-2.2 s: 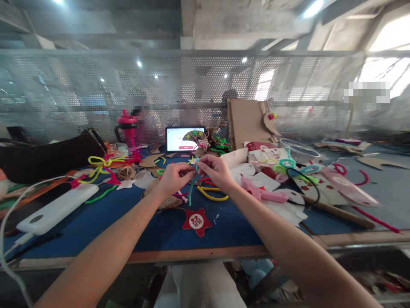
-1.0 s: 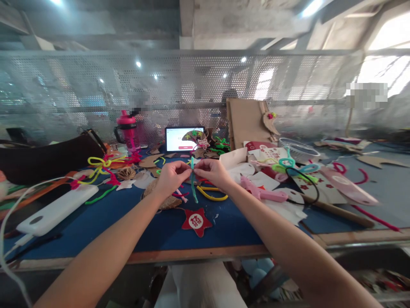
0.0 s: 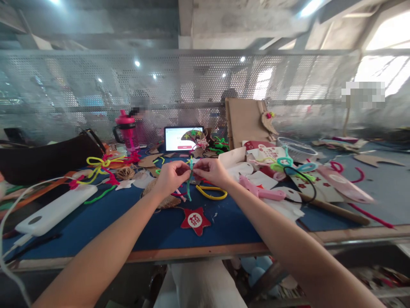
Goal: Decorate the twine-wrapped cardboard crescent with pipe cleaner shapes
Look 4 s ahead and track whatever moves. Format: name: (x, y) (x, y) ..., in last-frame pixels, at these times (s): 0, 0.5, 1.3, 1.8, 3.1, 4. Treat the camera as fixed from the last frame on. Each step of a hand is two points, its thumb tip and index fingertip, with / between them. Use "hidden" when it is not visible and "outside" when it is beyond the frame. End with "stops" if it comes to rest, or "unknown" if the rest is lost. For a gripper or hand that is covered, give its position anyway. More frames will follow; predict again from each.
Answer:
teal pipe cleaner: (190, 178) (188, 180) (188, 179) (189, 177) (188, 176) (194, 166)
right hand: (193, 171)/(193, 171) (193, 171)/(191, 171) (194, 172)/(192, 172) (196, 174)/(195, 174) (195, 165)/(195, 166) (199, 160)/(200, 164)

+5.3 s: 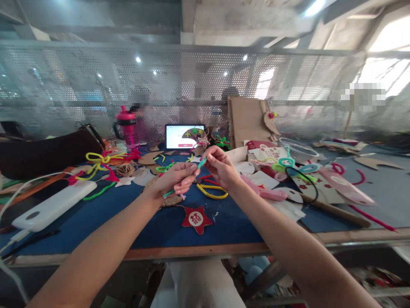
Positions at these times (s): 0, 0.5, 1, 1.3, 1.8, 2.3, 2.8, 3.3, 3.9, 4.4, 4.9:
teal pipe cleaner: (194, 172) (202, 157) (204, 154) (204, 161) (207, 159) (213, 162) (219, 162) (217, 157) (215, 157) (219, 160) (218, 157)
left hand: (201, 167)/(198, 176) (189, 162)/(189, 165) (190, 156)/(185, 171) (188, 164)/(191, 162) (190, 161)/(187, 171) (194, 166)/(193, 171) (194, 158)/(190, 177) (196, 160)/(193, 176) (190, 173)/(195, 170) (197, 164)/(194, 171) (194, 174)/(196, 173)
right hand: (207, 154)/(209, 158) (218, 145)/(221, 150) (221, 143)/(224, 148) (209, 148)/(207, 165) (207, 150)/(211, 161) (206, 150)/(210, 171) (200, 157)/(204, 175) (201, 158)/(205, 168) (196, 158)/(204, 170) (200, 160)/(205, 166) (199, 157)/(208, 168)

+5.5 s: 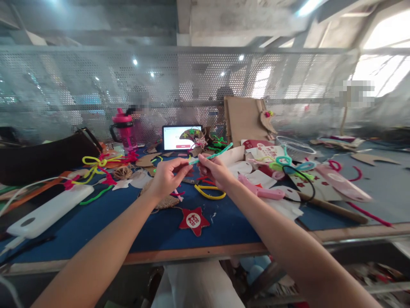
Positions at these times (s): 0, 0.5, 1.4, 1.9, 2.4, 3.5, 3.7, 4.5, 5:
teal pipe cleaner: (212, 157) (203, 155) (196, 165) (196, 168) hidden (196, 172) (196, 172) (195, 171) (192, 169)
left hand: (191, 167)/(192, 166) (183, 160)/(182, 162) (193, 169)/(195, 166) (193, 172)/(196, 169) (193, 165)/(192, 169) (195, 172)/(190, 176) (195, 172)/(190, 176) (193, 172)/(189, 177) (190, 169)/(190, 169)
right hand: (200, 155)/(200, 164) (204, 151)/(206, 166) (193, 171)/(198, 177) (196, 168)/(197, 173) stops

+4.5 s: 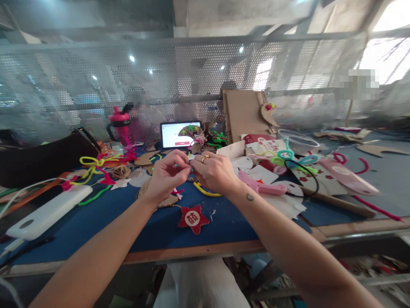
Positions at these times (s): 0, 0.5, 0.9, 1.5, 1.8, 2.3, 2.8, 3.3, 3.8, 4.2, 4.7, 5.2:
teal pipe cleaner: (192, 169) (189, 167) (185, 158) (188, 162) (210, 180) (210, 181) (190, 164) (189, 166) (187, 165) (187, 164) (192, 166) (191, 165)
left hand: (189, 169)/(185, 175) (187, 167)/(186, 167) (185, 159)/(182, 162) (188, 163)/(185, 167) (190, 168)/(192, 171) (186, 170)/(190, 169) (188, 165)/(187, 167) (190, 163)/(189, 166) (187, 163)/(184, 168) (188, 163)/(184, 167) (190, 173)/(193, 172) (188, 169)/(191, 169)
right hand: (196, 168)/(195, 169) (194, 168)/(195, 169) (189, 161)/(187, 161) (191, 162)/(192, 167) (193, 164)/(197, 168) (193, 161)/(195, 165) (190, 166)/(195, 165) (192, 163)/(195, 169) (192, 169)/(190, 165) (191, 167)/(192, 165) (193, 164)/(201, 166) (197, 164)/(197, 167)

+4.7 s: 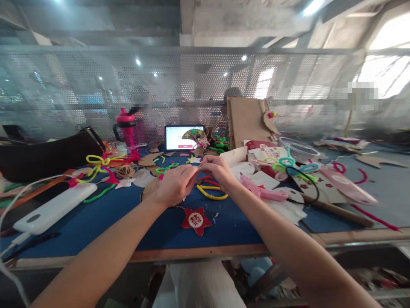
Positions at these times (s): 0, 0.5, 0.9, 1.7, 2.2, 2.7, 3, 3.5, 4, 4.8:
teal pipe cleaner: (198, 169) (198, 168) (196, 164) (195, 166) (196, 167) (195, 166) (193, 165) (194, 169) (188, 160) (190, 162)
left hand: (196, 176)/(198, 175) (195, 172)/(197, 171) (194, 168)/(195, 168) (195, 171)/(194, 173) (192, 173)/(196, 175) (193, 164)/(191, 168) (191, 163)/(189, 166) (192, 169)/(194, 170) (185, 161)/(185, 162) (191, 166)/(190, 167)
right hand: (199, 167)/(207, 169) (203, 167)/(203, 170) (199, 168)/(202, 174) (199, 166)/(200, 172) (202, 168)/(199, 177) (199, 169)/(199, 168) (198, 168)/(197, 170) (197, 170)/(200, 177) (201, 163)/(199, 167) (201, 164)/(197, 166)

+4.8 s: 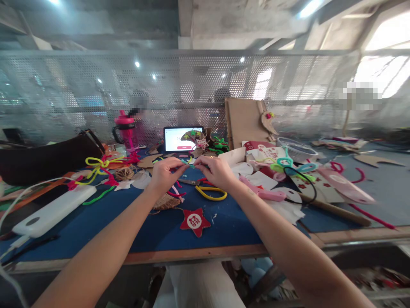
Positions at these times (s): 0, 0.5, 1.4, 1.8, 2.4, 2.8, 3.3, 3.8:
right hand: (199, 165)/(195, 167) (200, 166)/(195, 170) (199, 167)/(194, 169) (194, 168)/(192, 170) (201, 159)/(202, 165) (203, 158)/(203, 163) (203, 168)/(198, 172) (197, 170)/(193, 174)

